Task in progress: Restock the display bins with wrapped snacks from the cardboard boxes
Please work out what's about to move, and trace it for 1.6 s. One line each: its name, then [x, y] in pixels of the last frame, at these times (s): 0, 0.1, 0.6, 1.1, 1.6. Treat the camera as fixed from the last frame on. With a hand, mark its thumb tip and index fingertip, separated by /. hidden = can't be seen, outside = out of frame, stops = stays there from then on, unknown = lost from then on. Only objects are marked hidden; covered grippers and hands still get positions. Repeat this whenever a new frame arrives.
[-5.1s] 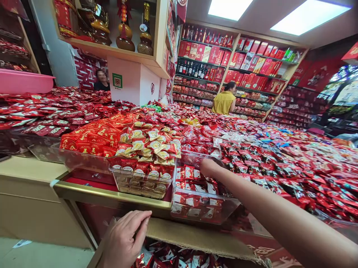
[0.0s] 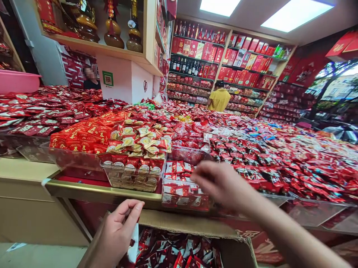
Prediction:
red and white snack packet: [133, 244] [149, 252] [190, 234] [188, 239] [187, 233]
left hand: [145, 205]/[144, 205] [159, 212]/[157, 211] [187, 230]/[192, 226] [190, 242]/[191, 230] [181, 232]/[180, 216]
right hand: [190, 181]/[192, 187] [172, 255]/[177, 242] [195, 246]/[194, 252] [195, 245]/[192, 247] [202, 249]/[195, 236]

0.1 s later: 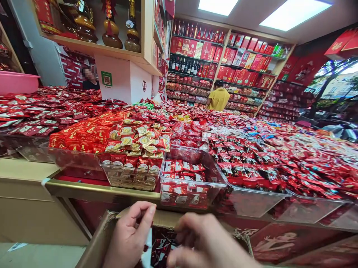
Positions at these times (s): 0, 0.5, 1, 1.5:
red and white snack packet: [147, 249] [187, 232] [185, 237] [184, 231]
left hand: [157, 211]/[155, 210] [184, 228]/[190, 224] [187, 240]/[189, 228] [179, 230]/[178, 215]
right hand: [169, 252]/[174, 239] [192, 244]/[191, 249] [192, 242]/[189, 244] [199, 247]/[192, 234]

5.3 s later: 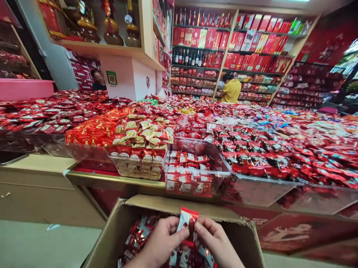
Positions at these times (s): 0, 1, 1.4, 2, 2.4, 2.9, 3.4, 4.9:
red and white snack packet: [187, 225] [192, 246] [193, 238] hidden hidden hidden hidden hidden
left hand: [191, 235]/[194, 229] [190, 257]/[197, 245] [179, 233]/[183, 215] [138, 195]/[143, 190] [138, 196]/[142, 191] [138, 196]/[143, 191] [138, 196]/[142, 191] [181, 264]/[188, 259]
right hand: [195, 225]/[193, 234] [195, 244]/[198, 249] [206, 229]/[205, 227] [178, 155]/[182, 151] [173, 162]/[180, 158] [173, 161]/[180, 161] [175, 158]/[176, 156] [205, 243]/[202, 239]

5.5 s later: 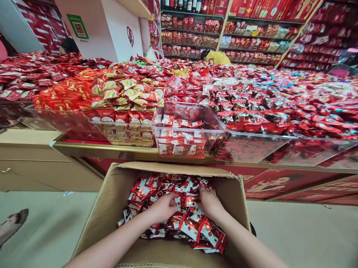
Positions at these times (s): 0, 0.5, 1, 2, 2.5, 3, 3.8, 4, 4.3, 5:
red and white snack packet: hidden [186, 201] [184, 193] hidden hidden hidden [188, 121] [188, 124] hidden hidden
left hand: [176, 211]/[180, 199] [183, 194]/[180, 188] [176, 182]/[180, 176] unknown
right hand: [202, 205]/[198, 195] [192, 196]/[191, 196] [198, 201]/[189, 194] unknown

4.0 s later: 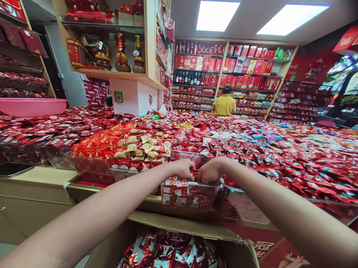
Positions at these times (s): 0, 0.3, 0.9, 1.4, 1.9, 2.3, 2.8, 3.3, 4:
red and white snack packet: hidden hidden hidden hidden hidden hidden hidden [203, 242] [210, 160]
left hand: [193, 181]/[195, 177] [196, 190]/[197, 188] [194, 200]/[197, 195] [200, 201]/[201, 197] [201, 198]/[208, 196] [203, 197]/[208, 196] [202, 196]/[208, 194] [200, 199]/[205, 195] [201, 199]/[203, 196]
right hand: [208, 186]/[202, 196] [208, 187]/[202, 197] [205, 187]/[200, 191] [205, 183]/[202, 184] outside outside/[199, 263] [202, 265]/[199, 267] [215, 230]/[211, 234] [214, 167]/[211, 167]

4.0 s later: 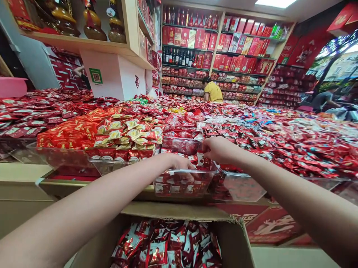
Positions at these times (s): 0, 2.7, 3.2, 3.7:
left hand: [195, 190]/[197, 186] [194, 189]/[196, 186] [191, 180]/[197, 181] [198, 168]/[209, 163]

